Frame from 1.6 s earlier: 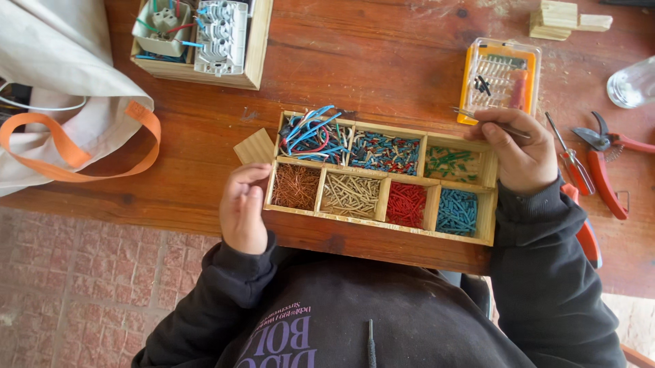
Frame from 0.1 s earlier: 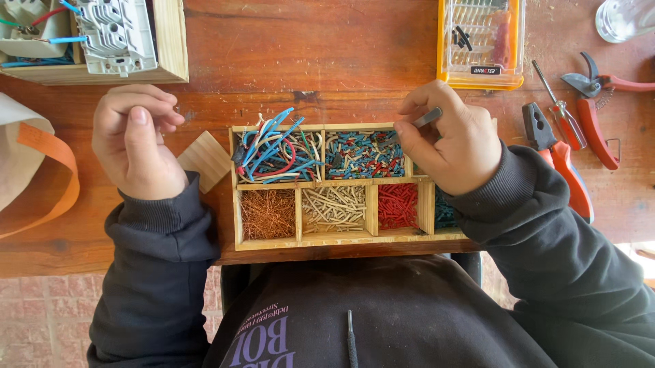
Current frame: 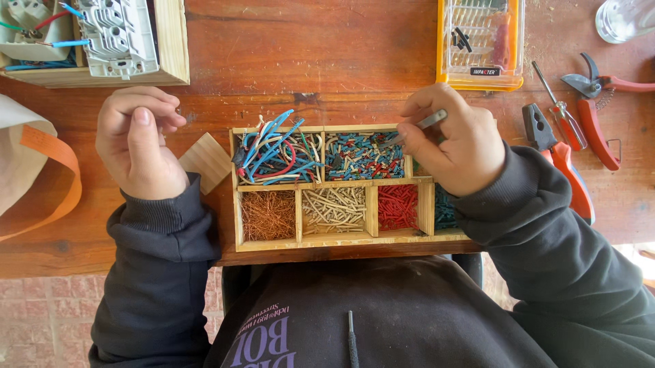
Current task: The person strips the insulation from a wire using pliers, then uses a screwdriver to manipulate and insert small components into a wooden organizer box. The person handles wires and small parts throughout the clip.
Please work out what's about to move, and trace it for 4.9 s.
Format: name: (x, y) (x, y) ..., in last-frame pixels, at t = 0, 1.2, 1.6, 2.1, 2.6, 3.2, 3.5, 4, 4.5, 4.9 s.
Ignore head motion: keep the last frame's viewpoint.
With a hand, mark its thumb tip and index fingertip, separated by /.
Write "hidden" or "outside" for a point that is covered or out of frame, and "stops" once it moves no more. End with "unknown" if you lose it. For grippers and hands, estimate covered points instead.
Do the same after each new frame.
metal tweezers: (428, 122) (337, 195) (320, 191) (307, 217) (316, 216) (363, 191) (425, 157) (409, 163) (395, 151) (393, 170)
short white wire piece: hidden hidden (284, 192) (248, 214) (248, 216) hidden hidden hidden hidden hidden
left hand: (143, 111)/(168, 116) (288, 213)/(296, 215) (270, 215)/(269, 227) (239, 210)/(260, 207) (245, 214)/(250, 205) (302, 220)/(307, 234) (310, 218)/(317, 229) (220, 198)/(232, 188) (174, 185)/(196, 175) (182, 180)/(204, 173)
right hand: (405, 128)/(409, 115) (327, 200)/(333, 201) (307, 196)/(316, 194) (317, 220)/(319, 217) (318, 217)/(295, 209) (364, 187)/(357, 180) (417, 159)/(414, 143) (389, 167)/(383, 159) (380, 155)/(383, 150) (385, 167)/(398, 170)

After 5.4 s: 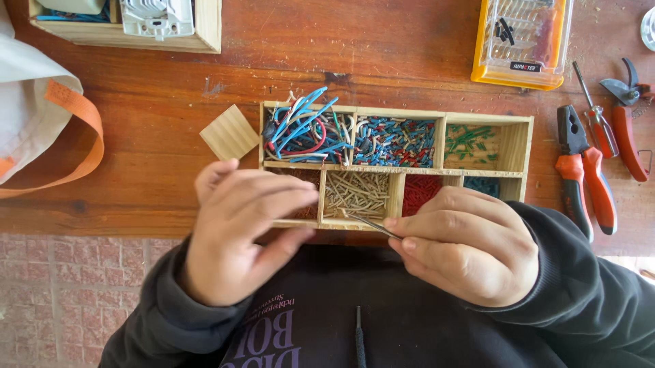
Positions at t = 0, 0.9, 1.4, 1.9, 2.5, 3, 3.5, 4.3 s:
metal tweezers: (387, 232) (371, 196) (385, 196) (392, 232) (382, 232) (378, 226) (375, 229) (363, 190)
short white wire piece: (344, 213) (312, 222) (313, 226) (310, 235) (314, 236) (312, 230) (315, 217) (308, 196)
left hand: (311, 223)/(314, 200) (318, 216)/(310, 224) (310, 207)/(303, 223) (311, 226)/(310, 231) (318, 222)/(313, 227) (319, 218)/(315, 222) (310, 205)/(305, 213) (315, 182)/(301, 189)
right hand: (393, 244)/(407, 243) (375, 192)/(386, 188) (398, 200)/(389, 196) (373, 233)/(361, 235) (360, 236)/(376, 226) (356, 231)/(374, 220) (348, 224)/(363, 223) (337, 194)/(347, 196)

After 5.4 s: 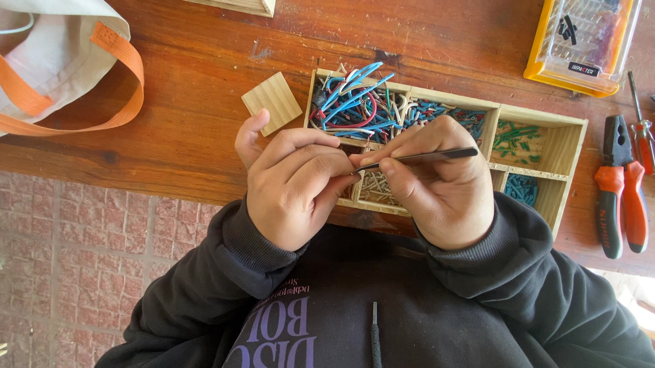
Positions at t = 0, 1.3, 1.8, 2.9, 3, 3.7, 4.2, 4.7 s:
metal tweezers: (414, 158) (389, 198) (416, 167) (385, 212) (389, 201) (402, 180) (394, 194) (391, 197)
short white wire piece: (354, 172) hidden (352, 165) hidden hidden (333, 163) (341, 170) (343, 175)
left hand: (356, 160)/(347, 170) (345, 155)/(341, 166) (356, 162)/(348, 166) (337, 156)/(330, 177) (336, 155)/(330, 176) (328, 161)/(327, 159) (337, 169)/(331, 169) (340, 175)/(330, 175)
right hand: (384, 161)/(396, 162) (359, 178)/(367, 192) (382, 166)/(392, 171) (352, 182)/(357, 194) (349, 180)/(357, 187) (360, 180)/(371, 173) (355, 185)/(366, 180) (351, 184)/(364, 184)

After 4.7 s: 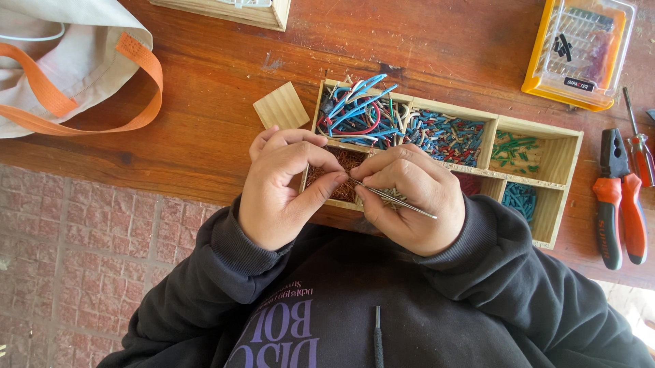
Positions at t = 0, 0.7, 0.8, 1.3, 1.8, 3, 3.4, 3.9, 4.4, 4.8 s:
metal tweezers: (393, 198) (387, 194) (387, 193) (380, 191) (381, 187) (388, 186) (387, 187) (390, 188) (385, 187) (384, 187)
short white wire piece: (348, 178) (347, 178) (345, 177) (327, 167) (340, 171) (348, 174) (342, 174) (347, 176) (347, 176) (343, 173)
left hand: (346, 177)/(336, 178) (344, 171)/(336, 176) (343, 170)/(336, 173) (325, 158)/(320, 162) (338, 166)/(332, 171) (350, 174)/(341, 172) (341, 168)/(339, 173) (349, 175)/(341, 175) (350, 171)/(340, 177) (322, 151)/(311, 163)
right hand: (356, 186)/(368, 186) (354, 180)/(365, 186) (354, 179)/(367, 187) (347, 183)/(357, 178) (349, 183)/(357, 180) (351, 179)/(361, 178) (349, 184)/(358, 179) (351, 181)/(362, 182) stops

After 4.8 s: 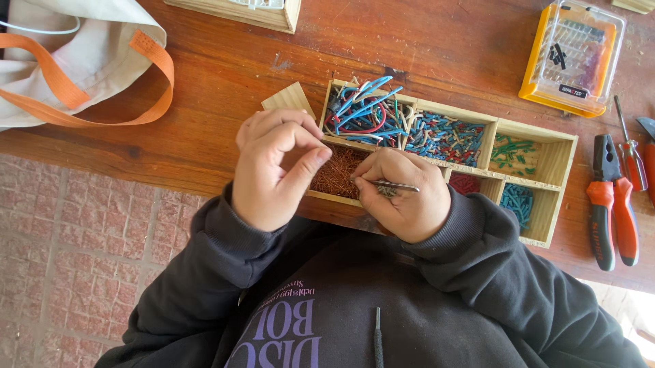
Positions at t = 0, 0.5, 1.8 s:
left hand: (331, 147)/(319, 159) (344, 157)/(335, 165) (338, 152)/(325, 167)

